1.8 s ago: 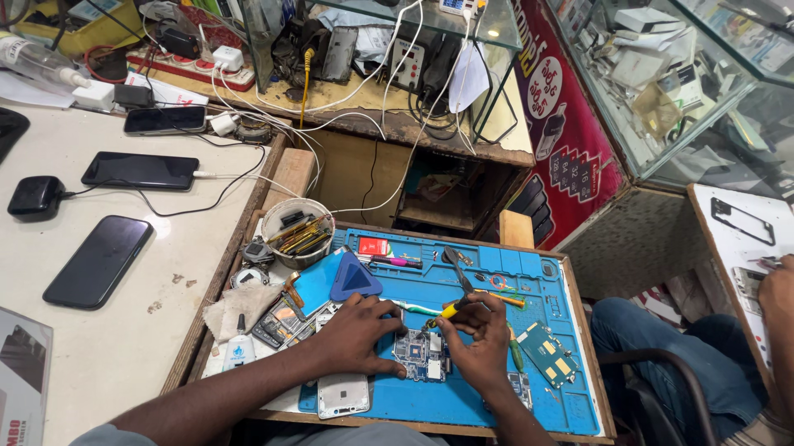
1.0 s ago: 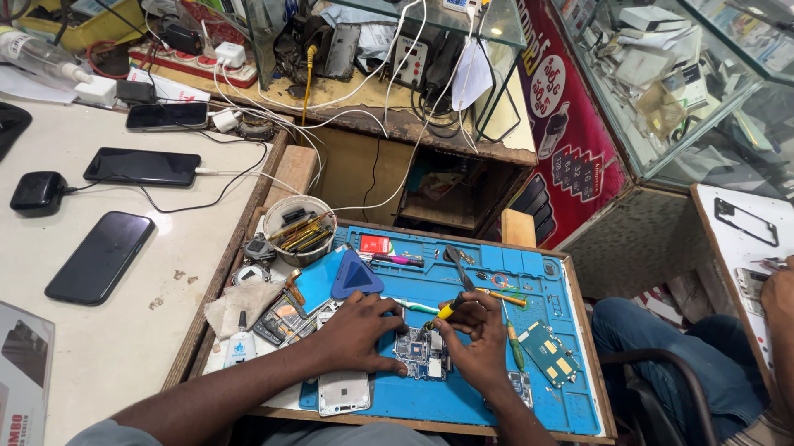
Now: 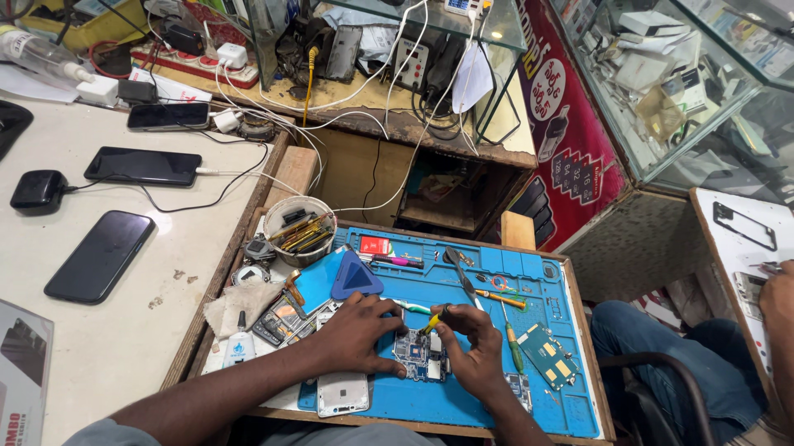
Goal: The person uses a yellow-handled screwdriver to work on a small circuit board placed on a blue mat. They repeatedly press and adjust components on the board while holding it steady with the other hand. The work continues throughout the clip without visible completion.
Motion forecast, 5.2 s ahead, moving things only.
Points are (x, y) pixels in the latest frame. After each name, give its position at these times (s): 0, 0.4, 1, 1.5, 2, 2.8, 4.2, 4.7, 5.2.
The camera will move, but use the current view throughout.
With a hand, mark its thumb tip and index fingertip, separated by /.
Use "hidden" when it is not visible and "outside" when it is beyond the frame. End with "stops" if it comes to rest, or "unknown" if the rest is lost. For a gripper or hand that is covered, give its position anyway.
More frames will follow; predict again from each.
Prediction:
right hand: (438, 330)/(450, 308) (436, 324)/(456, 300) (429, 326)/(446, 297) (427, 337)/(440, 304) (430, 336)/(440, 307) (422, 339)/(439, 304) stops

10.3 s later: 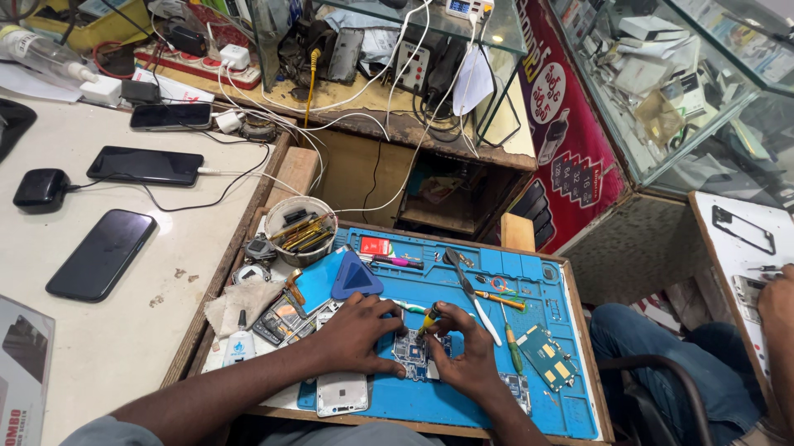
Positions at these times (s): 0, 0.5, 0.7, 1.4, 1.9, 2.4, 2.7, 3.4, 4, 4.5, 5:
right hand: (428, 337)/(439, 301) (426, 341)/(439, 302) (422, 343)/(437, 302) (428, 337)/(441, 313) (420, 342)/(437, 321) (421, 344)/(423, 321) (420, 346)/(422, 319) (423, 339)/(434, 313) stops

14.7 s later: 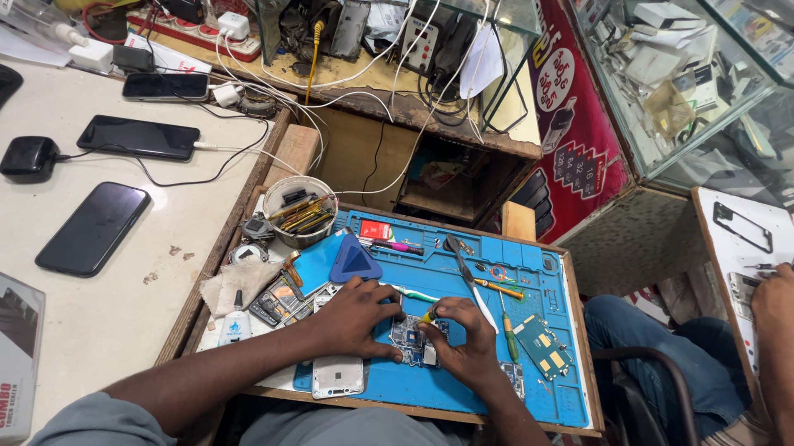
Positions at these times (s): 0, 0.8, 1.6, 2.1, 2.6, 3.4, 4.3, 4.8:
yellow and black screwdriver: (427, 318) (421, 316) (422, 318) (421, 313) (420, 314) (419, 316) (445, 303) (444, 304)
right hand: (422, 329)/(440, 309) (411, 345)/(432, 303) (418, 336)/(436, 307) (414, 342)/(431, 296) (419, 336)/(432, 298) (413, 340)/(429, 301) (423, 331)/(465, 282) (423, 332)/(462, 285)

